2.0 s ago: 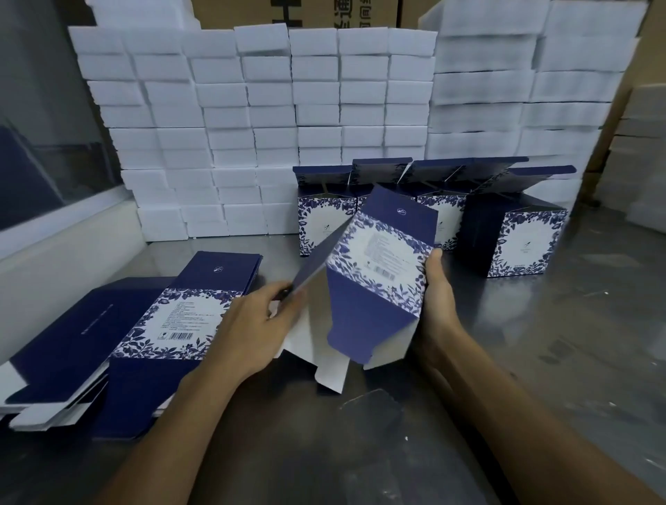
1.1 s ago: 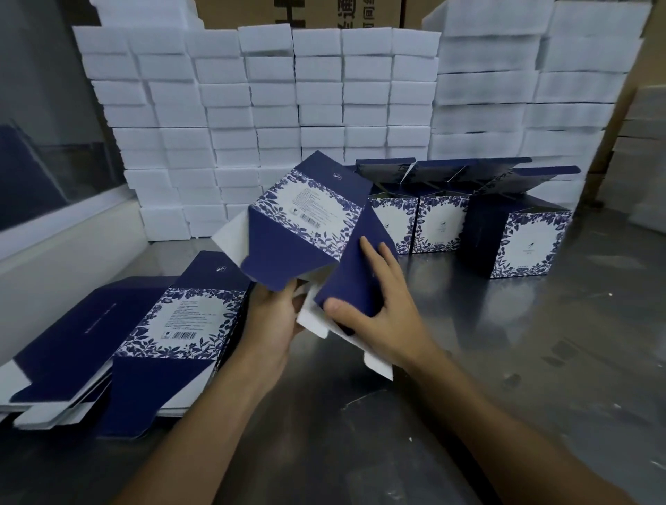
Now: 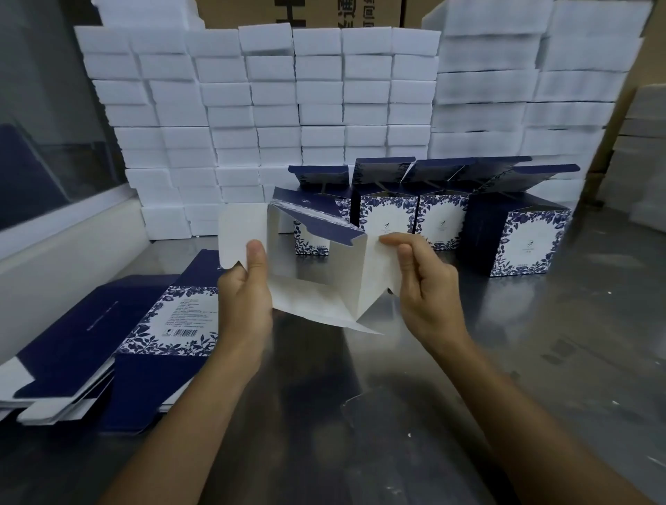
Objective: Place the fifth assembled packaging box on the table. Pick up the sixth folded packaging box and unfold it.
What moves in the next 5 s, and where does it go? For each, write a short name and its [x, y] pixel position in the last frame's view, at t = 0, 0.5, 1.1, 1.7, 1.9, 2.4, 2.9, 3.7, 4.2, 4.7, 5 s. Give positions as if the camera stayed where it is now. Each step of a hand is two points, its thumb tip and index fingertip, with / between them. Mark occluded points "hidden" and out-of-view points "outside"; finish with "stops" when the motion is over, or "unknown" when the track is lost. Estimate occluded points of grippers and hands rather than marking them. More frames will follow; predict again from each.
navy floral packaging box: [312, 260] [302, 259] [314, 246] [342, 241] [335, 235] [332, 229] [330, 234] [336, 244] [335, 247] [340, 274] [330, 277]
left hand: [251, 236]/[270, 257] [240, 236]/[241, 292] [247, 232]/[270, 277] [299, 253]/[294, 295] [290, 251]/[298, 287] [298, 259]/[310, 286] [307, 270]/[313, 297] [308, 278]/[312, 303] [304, 282]/[302, 305] [327, 272]/[308, 219] [298, 235]/[305, 261]
right hand: [406, 244]/[385, 240] [397, 271]/[359, 264] [339, 292]/[347, 257] [364, 262]/[383, 281] [364, 256]/[382, 287] [329, 279]/[329, 321] [351, 266]/[352, 309] [369, 266]/[370, 305] [388, 260]/[390, 302] [386, 245]/[384, 212] [364, 251]/[362, 220]

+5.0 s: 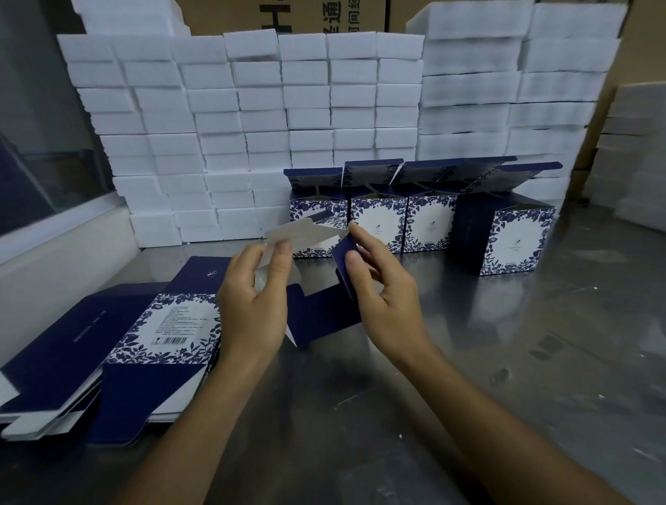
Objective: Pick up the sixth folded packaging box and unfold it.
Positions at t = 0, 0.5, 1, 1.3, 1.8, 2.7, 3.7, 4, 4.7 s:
navy floral packaging box: [317, 281] [325, 287] [314, 285] [315, 279] [311, 276] [332, 288] [338, 286] [342, 286] [353, 269]
left hand: [284, 240]/[292, 266] [304, 250]/[305, 268] [264, 237]/[258, 291] [257, 235]/[268, 282] [238, 240]/[261, 274] [305, 248]/[305, 270] [296, 260]/[285, 292] [300, 268]/[286, 297] [309, 270]/[293, 301]
right hand: [351, 254]/[349, 223] [370, 253]/[366, 258] [358, 254]/[362, 256] [366, 251]/[367, 244] [369, 246]/[367, 229] [357, 247]/[346, 248] [382, 231]/[375, 260] [387, 231]/[376, 253] [414, 229]/[395, 241]

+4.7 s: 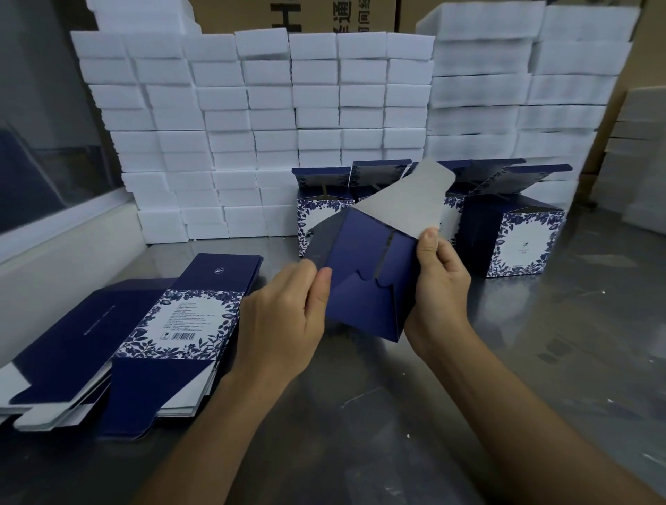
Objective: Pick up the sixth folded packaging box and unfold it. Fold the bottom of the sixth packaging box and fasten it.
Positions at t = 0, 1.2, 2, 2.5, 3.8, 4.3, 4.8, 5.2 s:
navy floral packaging box: [362, 269] [337, 284] [339, 286] [337, 277] [335, 286] [333, 265] [331, 261] [333, 251]
left hand: [319, 268]/[303, 299] [300, 275]/[301, 217] [319, 262]/[317, 244] [308, 266]/[320, 260] [297, 254]/[294, 246] [317, 280]/[270, 215] [317, 277]/[269, 229] [301, 259]/[291, 235]
right hand: [424, 230]/[404, 241] [379, 274]/[372, 244] [348, 262]/[352, 248] [339, 267]/[340, 260] [372, 246]/[378, 234] [348, 277]/[378, 214] [339, 274]/[381, 230] [371, 241]/[382, 244]

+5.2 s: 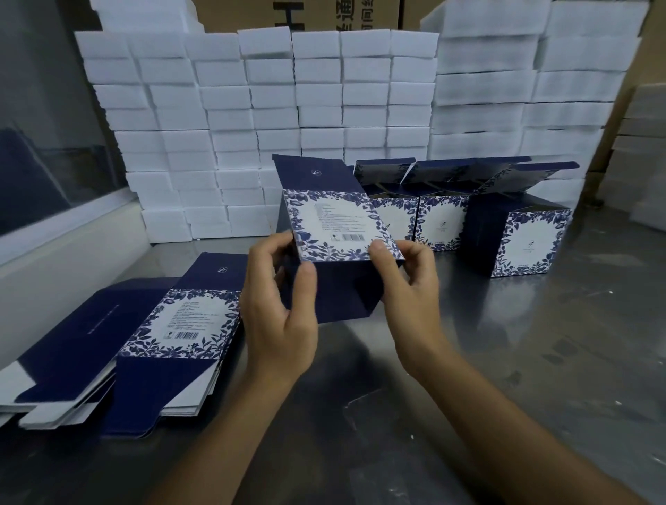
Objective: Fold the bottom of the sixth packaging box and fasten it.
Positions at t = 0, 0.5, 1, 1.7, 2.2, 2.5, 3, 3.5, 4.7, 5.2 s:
navy floral packaging box: [336, 250] [319, 266] [332, 252] [315, 253] [321, 259] [321, 266] [330, 266] [328, 276] [340, 282] [335, 288]
left hand: [304, 258]/[294, 234] [281, 239]/[290, 261] [316, 256]/[285, 254] [336, 307]/[263, 223] [330, 312]/[266, 230] [336, 317]/[257, 228] [340, 325]/[272, 237] [336, 332]/[276, 236] [279, 244]/[296, 265] [274, 233]/[301, 252]
right hand: [374, 240]/[386, 243] [388, 257]/[376, 256] [393, 246]/[365, 271] [348, 261]/[339, 271] [344, 281]/[362, 308] [342, 283]/[357, 317] [363, 272]/[384, 304] [383, 271]/[393, 300] [389, 241]/[369, 245] [382, 260]/[370, 265]

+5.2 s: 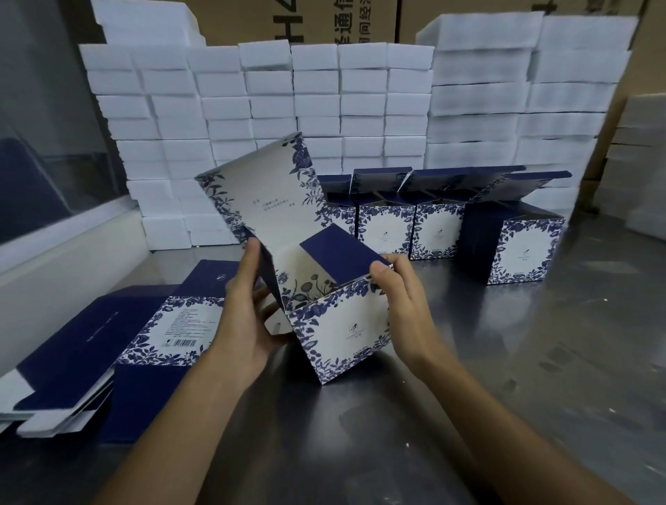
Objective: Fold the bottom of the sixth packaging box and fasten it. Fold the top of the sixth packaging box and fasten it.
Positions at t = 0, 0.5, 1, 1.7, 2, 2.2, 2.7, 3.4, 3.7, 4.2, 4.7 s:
navy floral packaging box: [331, 297] [333, 297] [333, 296] [339, 285] [346, 282] [346, 285] [348, 301] [350, 301] [340, 292] [312, 293] [330, 279]
left hand: [271, 242]/[299, 260] [267, 265]/[265, 286] [261, 281]/[249, 300] [279, 269]/[284, 303] [296, 276]/[290, 312] [296, 275]/[288, 306] [286, 259]/[285, 296] [284, 249]/[309, 274] [272, 244]/[301, 271] [255, 237]/[295, 260] [285, 259]/[318, 262]
right hand: [377, 269]/[366, 273] [376, 264]/[367, 270] [368, 265]/[369, 268] [373, 259]/[380, 255] [382, 254]/[390, 255] [383, 252]/[387, 255] [396, 240]/[378, 263] [402, 250]/[377, 271] [419, 239]/[355, 263] [361, 268]/[369, 242] [365, 265]/[364, 227]

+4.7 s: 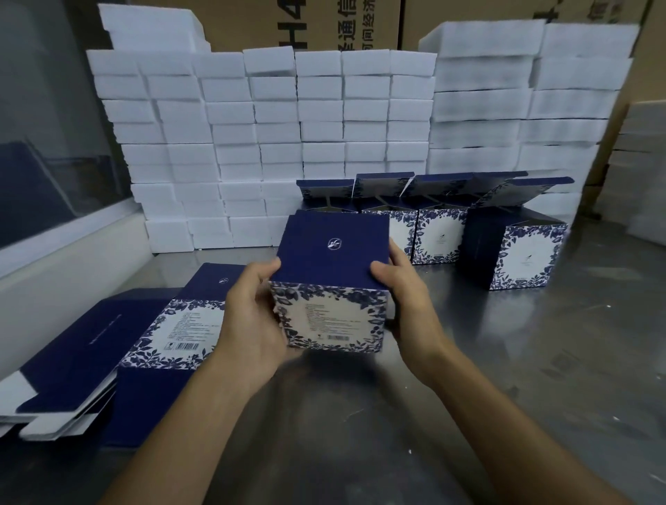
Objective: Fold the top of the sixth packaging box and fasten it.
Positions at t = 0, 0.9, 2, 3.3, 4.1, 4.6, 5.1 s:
navy floral packaging box: [333, 283] [327, 256] [327, 249] [326, 269] [296, 276] [313, 313] [319, 323]
left hand: [289, 263]/[322, 267] [306, 261]/[326, 261] [315, 281]/[318, 269] [254, 267]/[267, 262] [279, 265]/[250, 254] [329, 307]/[316, 239] [336, 303]/[322, 237]
right hand: [368, 270]/[367, 232] [312, 289]/[393, 247] [360, 266]/[377, 247] [355, 293]/[389, 239] [330, 304]/[326, 312] [377, 255]/[360, 236] [350, 270]/[343, 267]

